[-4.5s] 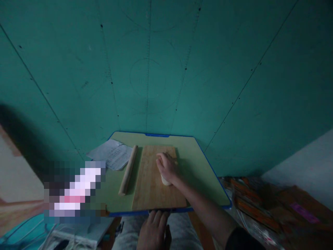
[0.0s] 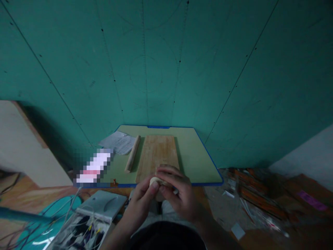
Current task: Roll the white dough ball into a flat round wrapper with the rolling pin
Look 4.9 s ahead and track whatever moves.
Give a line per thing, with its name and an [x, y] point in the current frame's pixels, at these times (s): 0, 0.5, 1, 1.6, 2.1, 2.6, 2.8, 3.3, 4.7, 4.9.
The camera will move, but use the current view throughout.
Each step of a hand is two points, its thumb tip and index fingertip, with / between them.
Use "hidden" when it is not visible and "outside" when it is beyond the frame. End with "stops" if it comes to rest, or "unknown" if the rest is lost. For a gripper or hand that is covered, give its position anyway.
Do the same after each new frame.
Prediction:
white dough ball: [158, 184] [160, 184] [161, 183] [164, 189] [165, 192] [165, 196] [155, 192] [165, 181] [167, 165] [159, 164]
left hand: [157, 183]/[163, 178] [157, 173]/[164, 174] [160, 181]/[162, 174] [159, 177]/[163, 177] [162, 178]/[169, 179] [161, 178]/[167, 184] [151, 166]/[158, 181] unknown
right hand: [160, 189]/[153, 177] [163, 190]/[160, 168] [167, 178]/[158, 177] [165, 177]/[158, 178] [171, 183]/[161, 170] [169, 188]/[157, 177] [154, 189]/[148, 172] [158, 180]/[155, 171] [168, 155]/[163, 162] [154, 164]/[153, 150]

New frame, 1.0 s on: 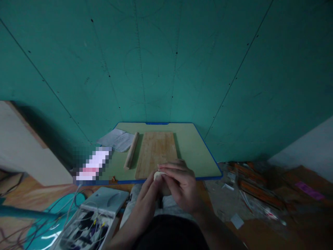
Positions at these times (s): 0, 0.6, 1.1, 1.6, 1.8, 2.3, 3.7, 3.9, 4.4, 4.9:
white dough ball: [160, 179] [163, 184] [163, 187] [163, 191] [153, 188] [163, 176] [165, 160] [157, 159] hidden hidden
left hand: [158, 177]/[160, 170] [157, 173]/[161, 172] [159, 174]/[168, 174] [159, 174]/[166, 180] [148, 163]/[156, 177] unknown
right hand: [164, 174]/[155, 173] [162, 173]/[156, 174] [168, 178]/[158, 167] [166, 183]/[154, 173] [151, 185]/[145, 169] [155, 176]/[153, 167] [166, 150]/[161, 158] [152, 160]/[151, 146] [140, 164]/[138, 149] [146, 157]/[141, 143]

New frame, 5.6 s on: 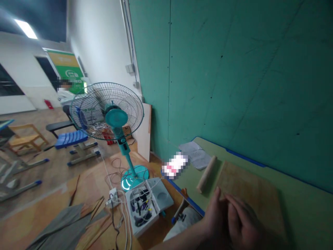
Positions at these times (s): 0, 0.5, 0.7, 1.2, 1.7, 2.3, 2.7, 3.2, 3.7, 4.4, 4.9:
white dough ball: hidden hidden [232, 212] [225, 212] [243, 204] [246, 211] [253, 192] [245, 195] stops
wooden rolling pin: [207, 174] [207, 174] [207, 174] [207, 174] [207, 174] [207, 174] [207, 174] [209, 171] [214, 166] [246, 188] [245, 186]
left hand: [221, 185]/[243, 205] [218, 184]/[237, 197] [226, 192]/[242, 203] [223, 181]/[252, 196] [236, 184]/[243, 193] [262, 211]/[256, 210] [227, 176]/[220, 176] [207, 179]/[203, 176] [212, 174]/[207, 180] [220, 180]/[226, 179] [231, 176]/[235, 173]

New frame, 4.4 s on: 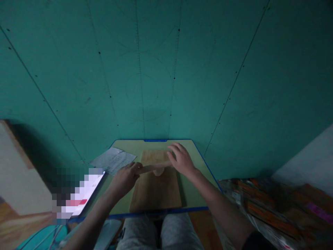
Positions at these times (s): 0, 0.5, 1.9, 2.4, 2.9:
left hand: [135, 174]/[141, 169] [146, 163]/[149, 159] [148, 164]/[150, 160] [147, 157]/[150, 154] [148, 165]/[144, 157]
right hand: [167, 153]/[165, 148] [168, 155]/[166, 157] [166, 159]/[167, 156] [165, 153]/[166, 153] [165, 163]/[166, 164]

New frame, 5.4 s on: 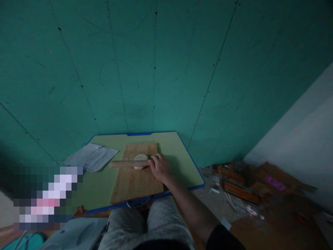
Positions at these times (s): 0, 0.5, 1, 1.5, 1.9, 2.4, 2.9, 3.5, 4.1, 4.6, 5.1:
wooden rolling pin: [135, 164] [135, 164] [135, 163] [139, 161] [140, 157] [139, 157] [138, 166] [139, 162] [141, 154] [142, 163] [135, 165]
right hand: [149, 160]/[150, 160] [149, 160]/[150, 161] [150, 160]/[150, 161] [150, 154]/[152, 151] [149, 146]/[149, 145] [150, 148]/[150, 147] [150, 165]/[149, 159] [149, 155]/[150, 151] [150, 142]/[150, 143] [153, 156]/[152, 156] [130, 151]/[128, 148]

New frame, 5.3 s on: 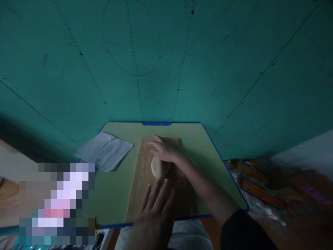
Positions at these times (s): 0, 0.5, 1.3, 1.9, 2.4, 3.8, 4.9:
wooden rolling pin: [159, 169] [158, 171] [158, 173] [165, 170] [153, 170] [163, 169] [134, 169]
left hand: [163, 210]/[175, 190] [164, 215]/[173, 197] [161, 216]/[172, 200] [169, 199]/[178, 192] [150, 201]/[157, 183] [170, 196]/[176, 174] [137, 202]/[149, 190]
right hand: [151, 150]/[147, 144] [146, 154]/[144, 147] [147, 155]/[146, 149] [161, 147]/[156, 141] [142, 152]/[142, 146] [159, 149]/[156, 139] [181, 147]/[180, 140]

